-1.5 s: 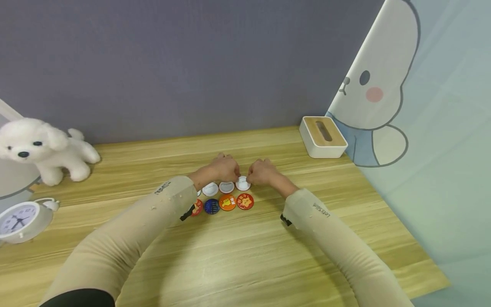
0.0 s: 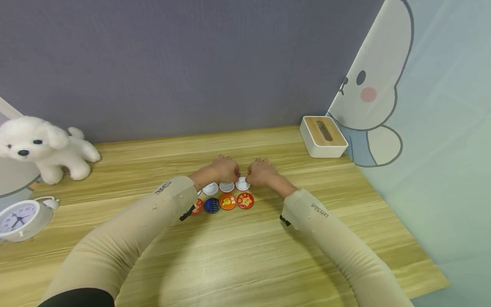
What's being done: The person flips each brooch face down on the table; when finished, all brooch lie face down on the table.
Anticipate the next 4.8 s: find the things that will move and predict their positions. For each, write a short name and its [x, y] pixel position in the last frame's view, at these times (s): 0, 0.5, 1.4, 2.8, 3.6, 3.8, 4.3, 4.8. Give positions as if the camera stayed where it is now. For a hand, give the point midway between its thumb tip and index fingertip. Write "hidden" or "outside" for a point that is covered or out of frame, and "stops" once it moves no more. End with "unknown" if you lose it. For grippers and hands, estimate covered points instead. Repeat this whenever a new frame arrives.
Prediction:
left hand: [237, 181] [237, 180] [197, 174] [184, 210] [184, 212] [183, 211] [183, 211] [179, 207]
right hand: [249, 183] [250, 183] [241, 174] [195, 214] [196, 210] [196, 209] [193, 213] [184, 217]

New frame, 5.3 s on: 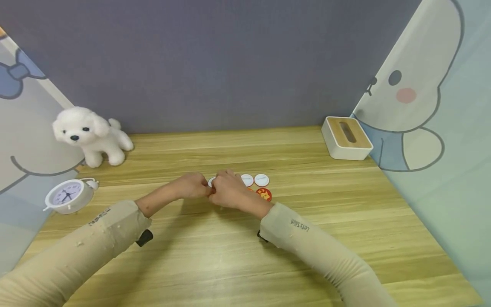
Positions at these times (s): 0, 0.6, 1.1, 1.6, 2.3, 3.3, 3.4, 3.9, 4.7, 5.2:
right hand: [210, 202] [217, 192] [219, 189] [220, 191] [220, 195] stops

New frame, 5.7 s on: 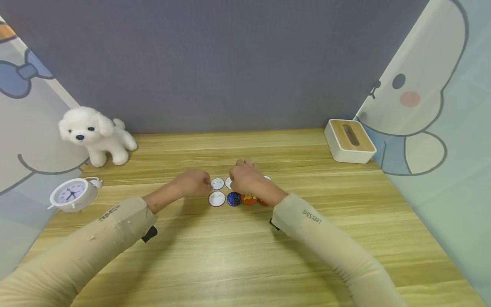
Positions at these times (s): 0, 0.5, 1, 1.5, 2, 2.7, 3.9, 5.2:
left hand: [207, 192] [224, 196] [226, 200] [227, 201] [227, 202] [228, 198] stops
right hand: [232, 188] [239, 197] [236, 202] [236, 203] [237, 201] [234, 198] [233, 203] [237, 195]

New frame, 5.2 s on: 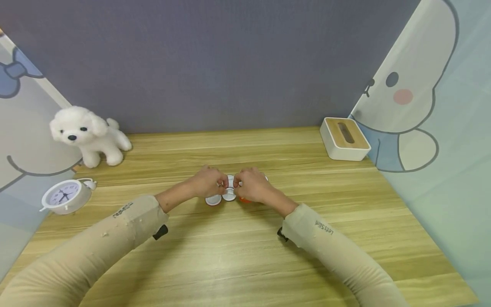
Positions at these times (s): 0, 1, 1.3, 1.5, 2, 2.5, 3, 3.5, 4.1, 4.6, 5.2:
right hand: [233, 195] [235, 194] [234, 195] [234, 194] [233, 195] [233, 194] [233, 194] [232, 194] [232, 193] [230, 193] [244, 192]

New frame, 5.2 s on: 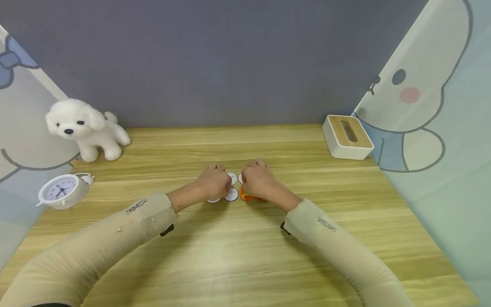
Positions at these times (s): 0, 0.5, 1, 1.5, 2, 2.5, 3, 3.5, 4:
left hand: [224, 195] [228, 192] [240, 196] stops
right hand: [245, 190] [255, 190] [252, 197] [252, 197] [251, 197] [251, 196] [250, 198] [253, 194] [245, 200]

